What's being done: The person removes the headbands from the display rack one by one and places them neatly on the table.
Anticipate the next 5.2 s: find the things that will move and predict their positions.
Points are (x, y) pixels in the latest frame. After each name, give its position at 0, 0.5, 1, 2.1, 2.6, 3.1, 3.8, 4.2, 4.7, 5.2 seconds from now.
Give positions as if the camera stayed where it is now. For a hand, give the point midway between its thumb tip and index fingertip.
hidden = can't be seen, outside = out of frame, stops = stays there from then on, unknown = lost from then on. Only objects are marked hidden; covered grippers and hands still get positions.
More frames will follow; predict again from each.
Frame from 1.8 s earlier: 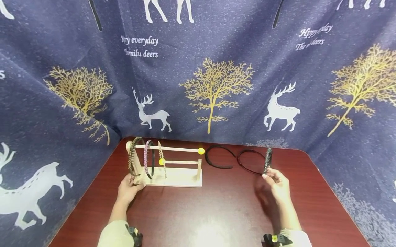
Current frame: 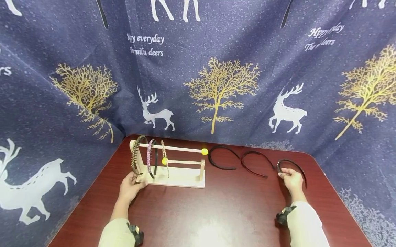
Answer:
thin gold braided headband: (164, 150) (164, 150) (164, 150) (164, 150) (164, 150) (164, 150) (164, 150) (164, 150) (165, 149) (173, 143)
right hand: (281, 172) (280, 172) (283, 167) (240, 162) (209, 168) (187, 171) (171, 170) (169, 171) (169, 170) (174, 167)

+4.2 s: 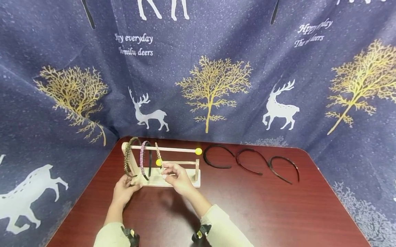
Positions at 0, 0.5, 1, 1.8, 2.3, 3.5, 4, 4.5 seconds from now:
thin gold braided headband: (158, 151) (158, 150) (167, 143) (198, 128) (217, 129) (248, 150) (236, 164) (220, 168)
right hand: (162, 173) (162, 172) (168, 168) (196, 161) (213, 160) (231, 175) (226, 190) (216, 197)

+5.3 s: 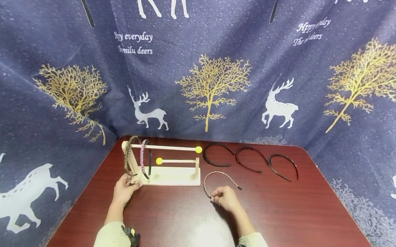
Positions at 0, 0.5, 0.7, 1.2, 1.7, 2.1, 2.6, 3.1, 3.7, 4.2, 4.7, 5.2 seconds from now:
purple sparkly headband: (142, 148) (142, 148) (142, 148) (142, 148) (142, 148) (142, 148) (142, 148) (142, 148) (145, 150) (150, 147) (165, 142) (175, 137)
right hand: (211, 200) (211, 201) (210, 199) (196, 183) (179, 177) (166, 173) (153, 172) (145, 174) (148, 174) (153, 173) (165, 168) (175, 164)

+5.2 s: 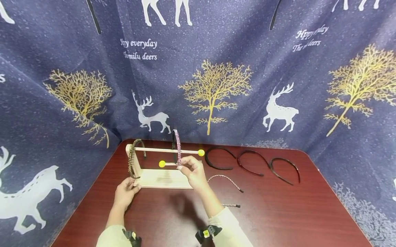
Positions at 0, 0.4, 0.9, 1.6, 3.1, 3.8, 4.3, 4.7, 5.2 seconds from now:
purple sparkly headband: (178, 139) (189, 138) (207, 137) (224, 141) (252, 166) (261, 171) (258, 174) (257, 177) (255, 179)
right hand: (178, 166) (188, 166) (203, 165) (218, 170) (249, 192) (262, 197) (265, 200) (263, 202) (259, 205)

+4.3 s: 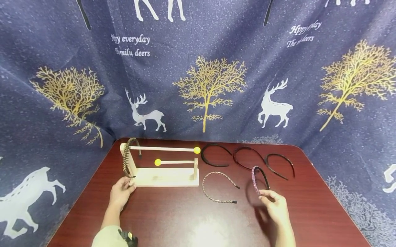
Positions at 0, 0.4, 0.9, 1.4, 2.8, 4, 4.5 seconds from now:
right hand: (260, 196) (259, 198) (255, 201) (253, 202) (237, 187) (188, 176) (174, 173)

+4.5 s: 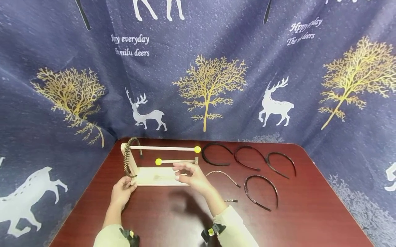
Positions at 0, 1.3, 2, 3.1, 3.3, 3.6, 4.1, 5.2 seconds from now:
bronze toothed headband: (126, 150) (126, 150) (126, 150) (136, 153) (136, 152) (135, 148) (138, 143) (181, 138)
right hand: (174, 173) (144, 166) (129, 166) (140, 171) (139, 172) (139, 169) (143, 167) (180, 161)

